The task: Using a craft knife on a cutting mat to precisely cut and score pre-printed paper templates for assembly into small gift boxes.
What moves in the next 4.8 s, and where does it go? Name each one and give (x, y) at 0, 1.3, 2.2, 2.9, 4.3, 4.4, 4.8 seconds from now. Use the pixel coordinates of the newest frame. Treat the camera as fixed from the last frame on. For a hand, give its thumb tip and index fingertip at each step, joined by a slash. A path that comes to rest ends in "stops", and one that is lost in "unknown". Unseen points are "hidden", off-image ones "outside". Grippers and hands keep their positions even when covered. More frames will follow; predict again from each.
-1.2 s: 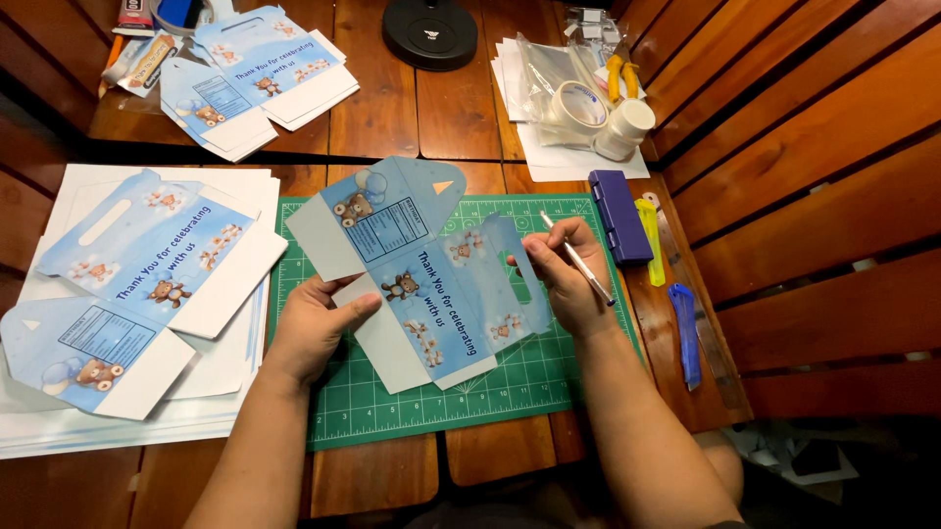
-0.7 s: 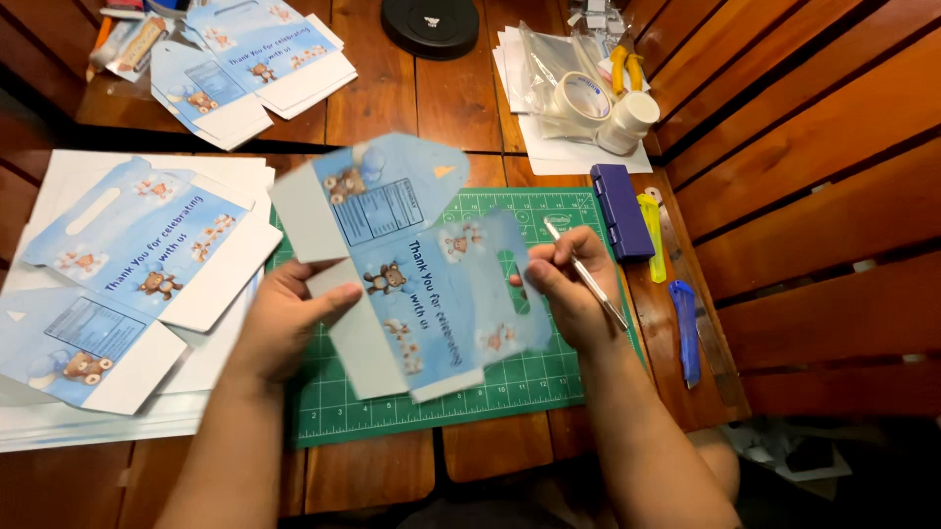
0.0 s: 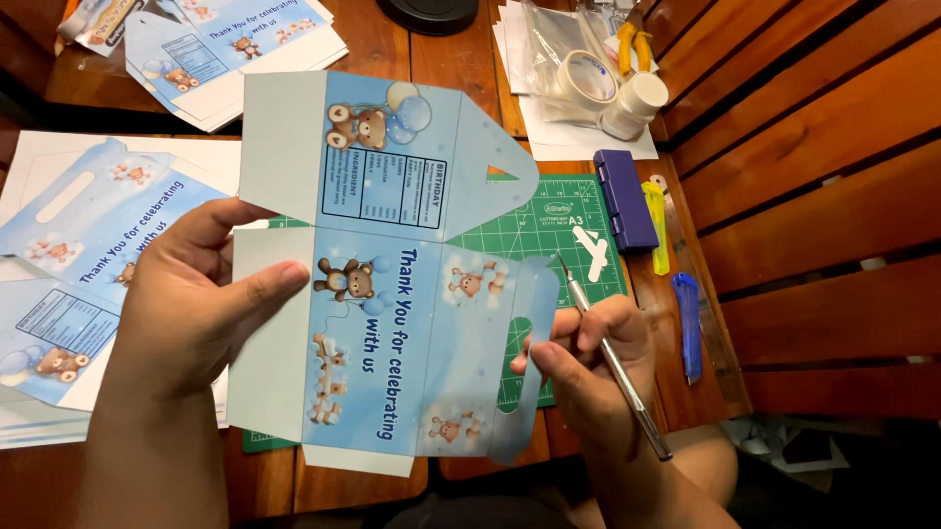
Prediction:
blue teddy bear gift box template: (394, 279) (442, 264) (427, 227) stops
silver craft knife: (615, 364) (580, 360) (510, 281) stops
left hand: (297, 274)/(281, 211) (439, 366)/(429, 298) (433, 297)/(430, 263) (431, 294)/(434, 279) stops
right hand: (537, 349)/(582, 345) (573, 326)/(547, 328) (472, 278)/(467, 267) (471, 285)/(468, 277) stops

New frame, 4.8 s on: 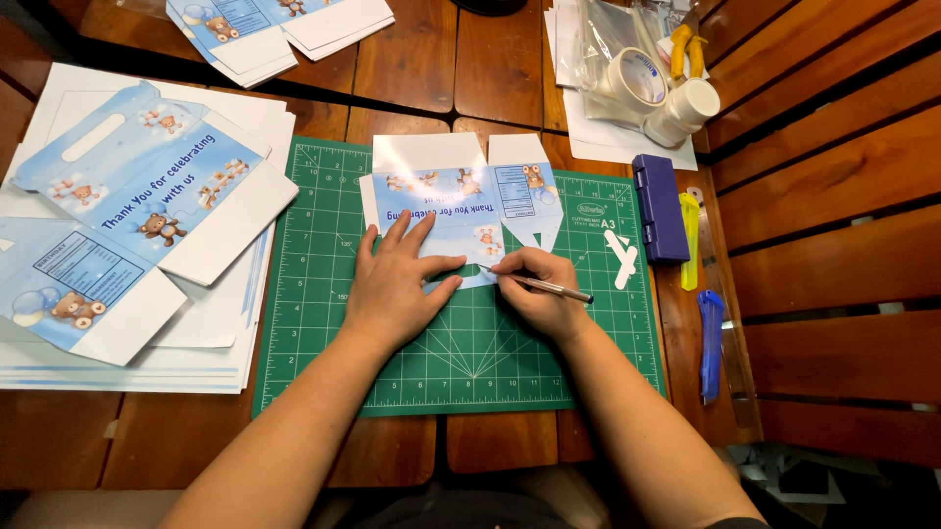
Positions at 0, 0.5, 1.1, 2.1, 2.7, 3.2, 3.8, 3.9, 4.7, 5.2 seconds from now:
silver craft knife: (538, 284) (539, 283) (540, 283) (541, 280) (540, 281) (540, 284) (537, 292) (537, 292) (535, 299) (534, 307)

